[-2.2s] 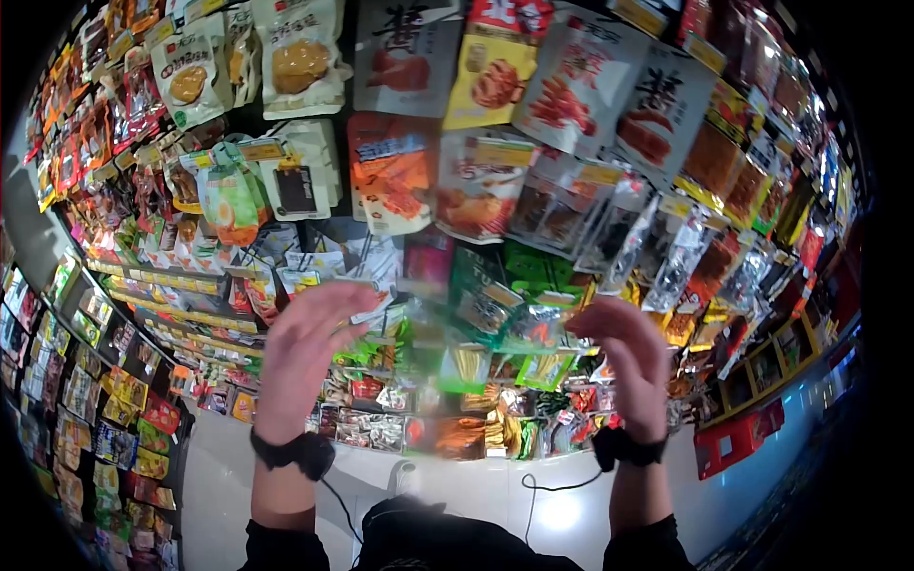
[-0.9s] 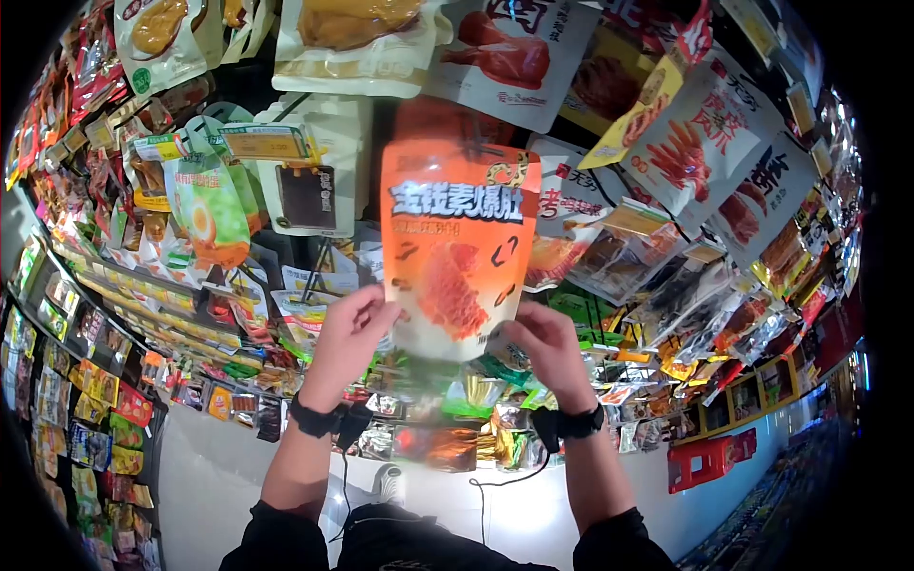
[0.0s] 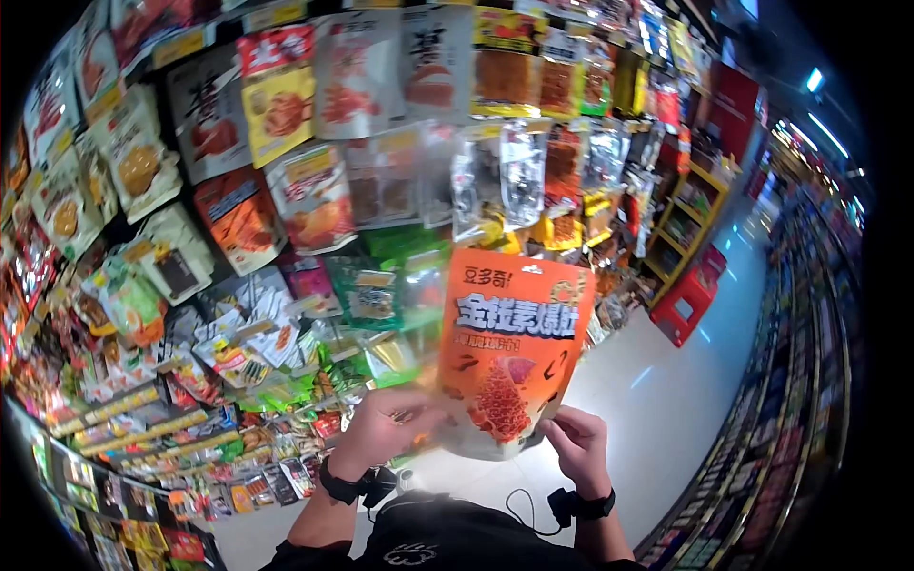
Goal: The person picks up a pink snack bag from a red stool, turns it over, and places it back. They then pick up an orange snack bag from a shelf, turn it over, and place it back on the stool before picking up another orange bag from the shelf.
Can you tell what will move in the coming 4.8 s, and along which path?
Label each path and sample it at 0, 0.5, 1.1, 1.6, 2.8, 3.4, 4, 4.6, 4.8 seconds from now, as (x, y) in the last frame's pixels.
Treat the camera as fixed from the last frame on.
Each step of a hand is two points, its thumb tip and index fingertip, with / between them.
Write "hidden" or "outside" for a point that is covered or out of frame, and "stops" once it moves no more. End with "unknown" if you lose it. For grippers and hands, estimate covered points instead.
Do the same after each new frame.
orange snack bag: (507, 350) (654, 473) (702, 424) (730, 338) (735, 317) (750, 311) (747, 277) (735, 245) (732, 243)
left hand: (434, 420)/(435, 409) (573, 475)/(588, 466) (641, 434)/(647, 425) (691, 368)/(695, 358) (717, 332)/(712, 332) (730, 326)/(730, 319) (738, 285)/(734, 281) (730, 250)/(728, 250) (727, 247)/(726, 247)
right hand: (543, 426)/(541, 416) (645, 491)/(650, 479) (696, 467)/(700, 458) (727, 396)/(727, 389) (742, 350)/(740, 341) (753, 334)/(752, 326) (753, 289)/(751, 290) (742, 254)/(740, 254) (738, 250)/(736, 249)

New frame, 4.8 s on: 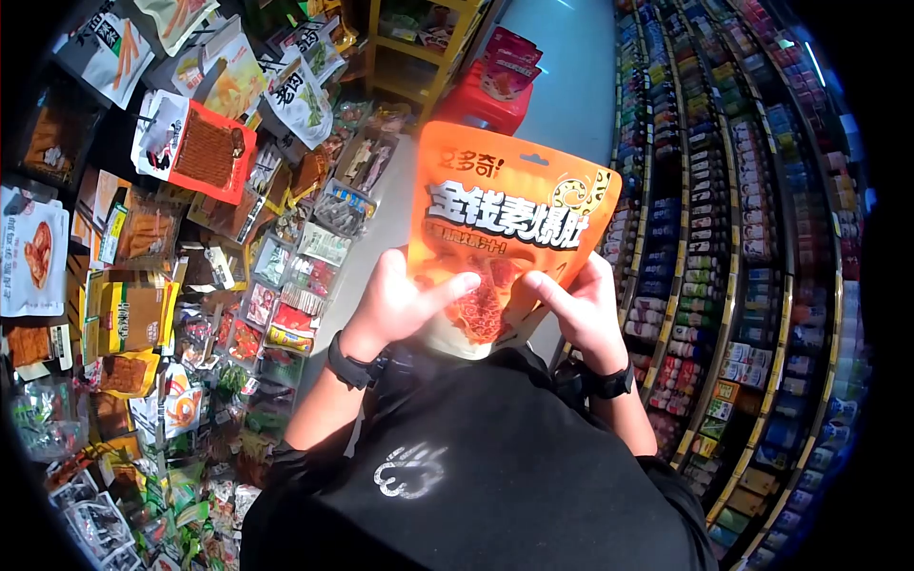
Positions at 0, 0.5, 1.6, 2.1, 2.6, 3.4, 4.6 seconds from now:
orange snack bag: (503, 240) (552, 181) (616, 116) (559, 81) (514, 80) (503, 79) (503, 79)
left hand: (474, 275)/(473, 251) (531, 205)/(531, 190) (604, 119)/(595, 116) (544, 80)/(545, 77) (499, 77)/(498, 71) (498, 89)/(485, 90) (547, 221)/(544, 223)
right hand: (532, 275)/(533, 238) (577, 200)/(570, 179) (628, 124)/(622, 120) (570, 90)/(562, 84) (526, 89)/(521, 86) (518, 84)/(514, 81) (616, 170)/(614, 174)

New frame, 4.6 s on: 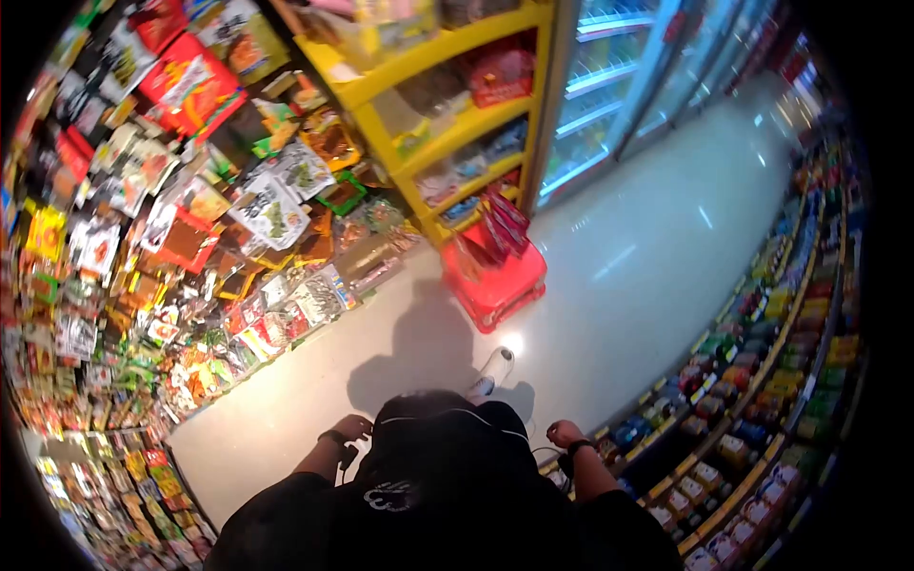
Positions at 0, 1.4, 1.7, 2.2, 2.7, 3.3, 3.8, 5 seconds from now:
left hand: (368, 424)/(374, 423) (383, 537)/(389, 535) (360, 531)/(366, 530) (361, 520)/(365, 519) (315, 528)/(319, 525) (277, 523)/(280, 521) (229, 510)/(233, 508) (180, 489)/(183, 487)
right hand: (546, 431)/(546, 431) (399, 438)/(403, 432) (364, 410)/(369, 404) (309, 409)/(313, 405) (254, 444)/(259, 441) (245, 424)/(248, 419) (189, 425)/(193, 422) (138, 430)/(142, 427)

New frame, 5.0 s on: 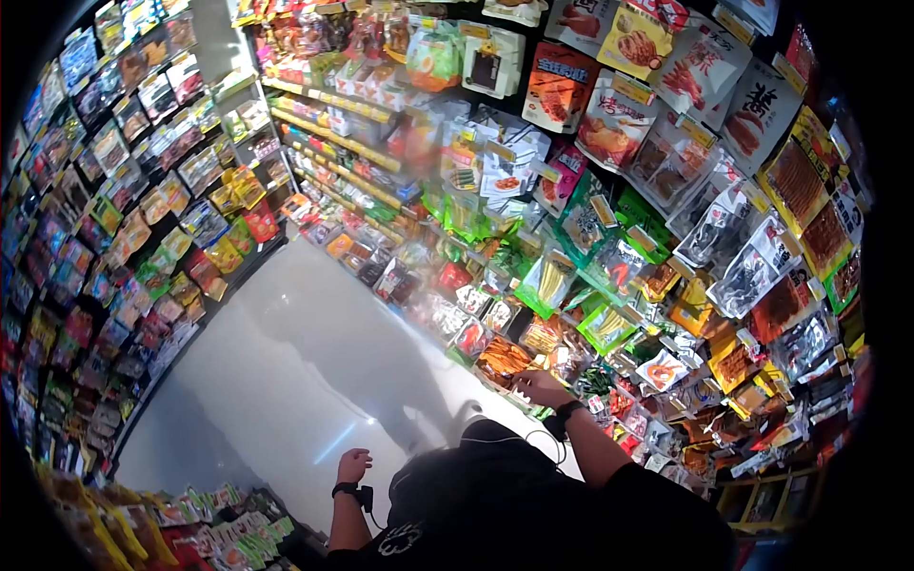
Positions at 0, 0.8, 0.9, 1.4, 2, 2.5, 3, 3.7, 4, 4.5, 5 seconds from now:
orange snack bag: (558, 89) (558, 89) (558, 89) (558, 89) (552, 90) (534, 93) (476, 137) (535, 320) (572, 440) (500, 570) outside
left hand: (365, 451)/(369, 448) (384, 316)/(384, 313) (402, 283)/(401, 282) (472, 138)/(476, 134) (519, 117)/(521, 116) (492, 125)/(488, 128) (473, 155)/(485, 144) (490, 313)/(509, 312) (508, 400)/(523, 402) (537, 516)/(552, 526) (631, 534)/(641, 538)
right hand: (518, 380)/(516, 378) (575, 171)/(571, 166) (576, 161)/(572, 155) (566, 143)/(576, 133) (563, 129)/(564, 129) (550, 149)/(547, 151) (516, 172)/(524, 165) (508, 383)/(522, 370) (505, 477)/(520, 468) (505, 568)/(519, 565) outside

